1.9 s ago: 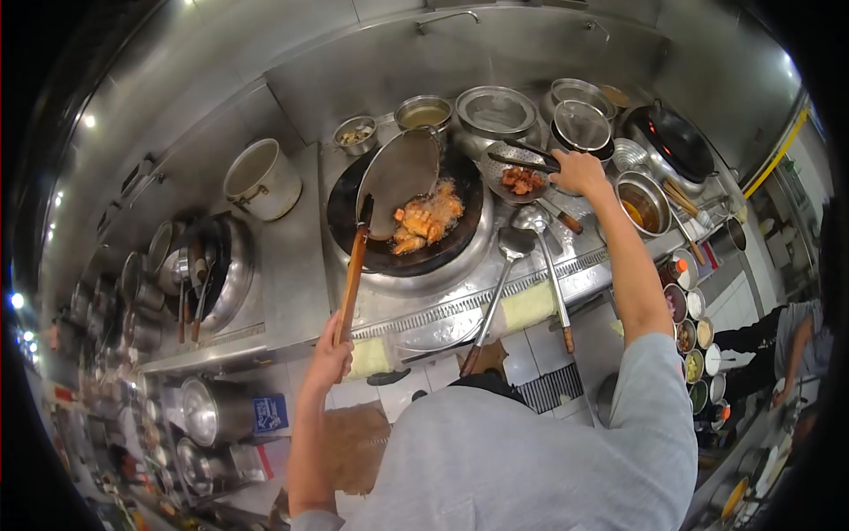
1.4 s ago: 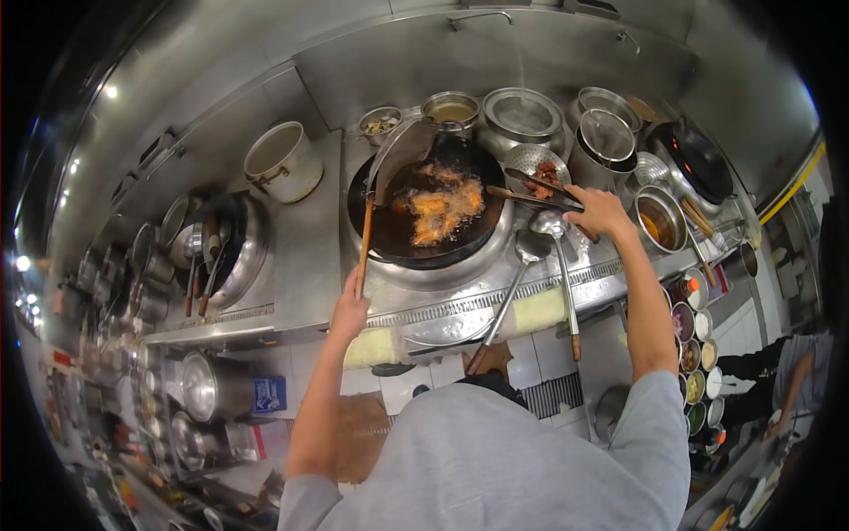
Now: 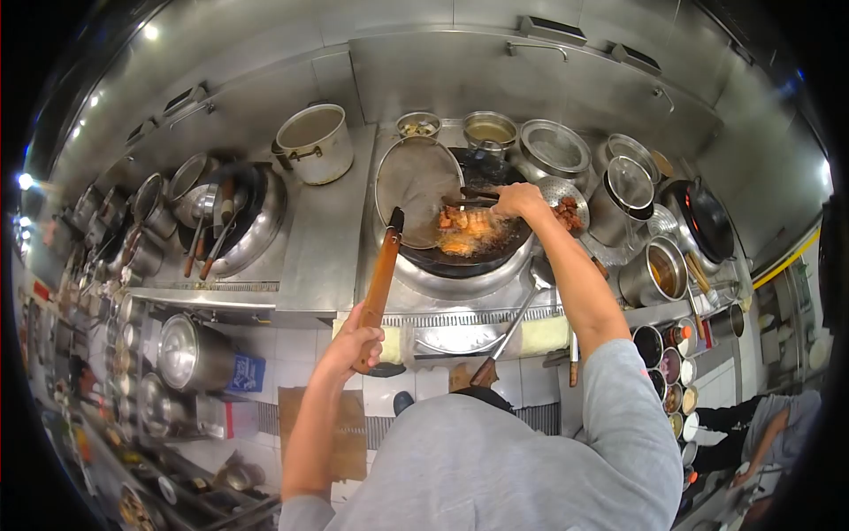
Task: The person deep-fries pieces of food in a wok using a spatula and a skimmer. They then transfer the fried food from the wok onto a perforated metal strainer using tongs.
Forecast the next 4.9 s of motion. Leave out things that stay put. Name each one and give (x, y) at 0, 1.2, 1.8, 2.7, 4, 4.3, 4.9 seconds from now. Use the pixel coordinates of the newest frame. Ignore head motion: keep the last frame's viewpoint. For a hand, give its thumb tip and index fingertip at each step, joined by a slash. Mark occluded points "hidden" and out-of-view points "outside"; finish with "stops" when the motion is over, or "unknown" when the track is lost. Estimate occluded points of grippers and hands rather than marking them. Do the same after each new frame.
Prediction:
large mesh skimmer with wooden handle: (418, 192) (416, 183) (419, 183) (429, 155) (441, 192) (438, 187) (441, 182)
black-handled metal tongs: (478, 198) (540, 182) (506, 209) (590, 197) (534, 241) (524, 236) (493, 227)
left hand: (377, 330)/(370, 299) (373, 320)/(372, 290) (380, 323)/(379, 293) (396, 284)/(387, 249) (377, 322)/(376, 288) (387, 309)/(386, 278) (391, 311)/(384, 277)
right hand: (496, 207)/(502, 194) (564, 201)/(565, 179) (535, 226)/(533, 199) (600, 226)/(616, 210) (559, 257)/(560, 237) (549, 254)/(550, 234) (525, 239)/(518, 217)

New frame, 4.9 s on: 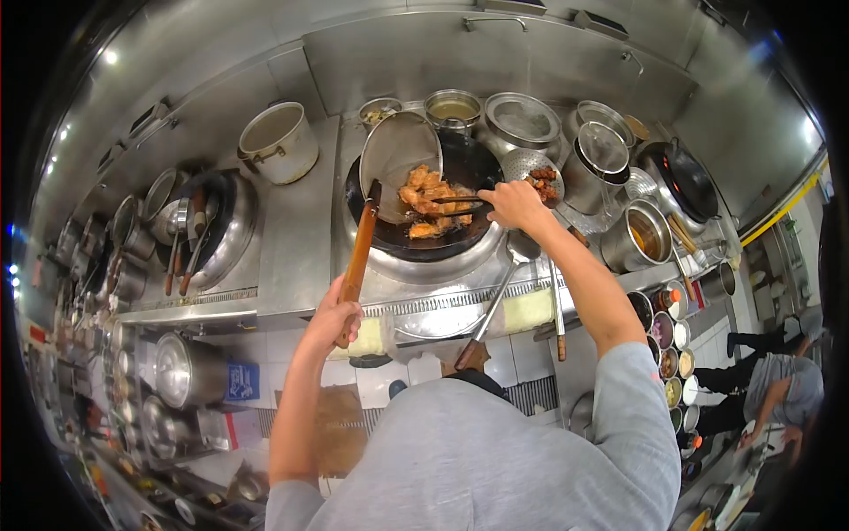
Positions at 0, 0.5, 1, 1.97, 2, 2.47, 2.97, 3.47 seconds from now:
large mesh skimmer with wooden handle: (401, 166) (392, 141) (394, 150) (394, 146) (395, 142) (427, 184) (417, 194) (417, 194)
black-handled metal tongs: (458, 206) (487, 177) (464, 206) (469, 212) (471, 210) (548, 225) (408, 263) (363, 289)
left hand: (359, 304)/(350, 270) (347, 287)/(341, 248) (353, 292)/(344, 258) (326, 297)/(324, 259) (327, 292)/(326, 253) (325, 275)/(334, 246) (439, 296)/(457, 283) (367, 294)/(383, 300)
right hand: (492, 214)/(483, 193) (501, 192)/(512, 180) (481, 208)/(500, 216) (493, 234)/(497, 208) (494, 233)/(500, 206) (541, 259)/(558, 249) (435, 324)/(465, 273) (580, 236)/(590, 230)

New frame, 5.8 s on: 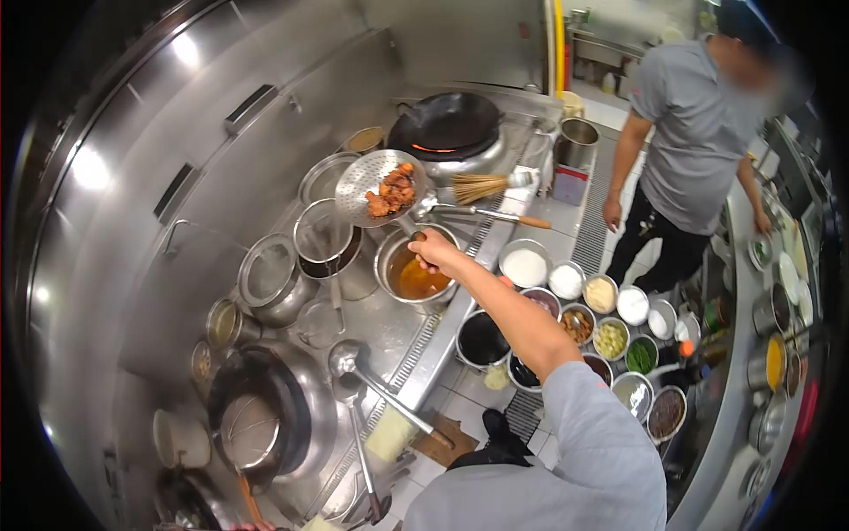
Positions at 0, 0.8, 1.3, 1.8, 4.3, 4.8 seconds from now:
perforated metal strainer with short handle: (381, 189) (297, 261) (250, 309) (302, 324) (307, 318) (307, 318)
dark red-brown fried meat pieces: (393, 191) (403, 206) stops

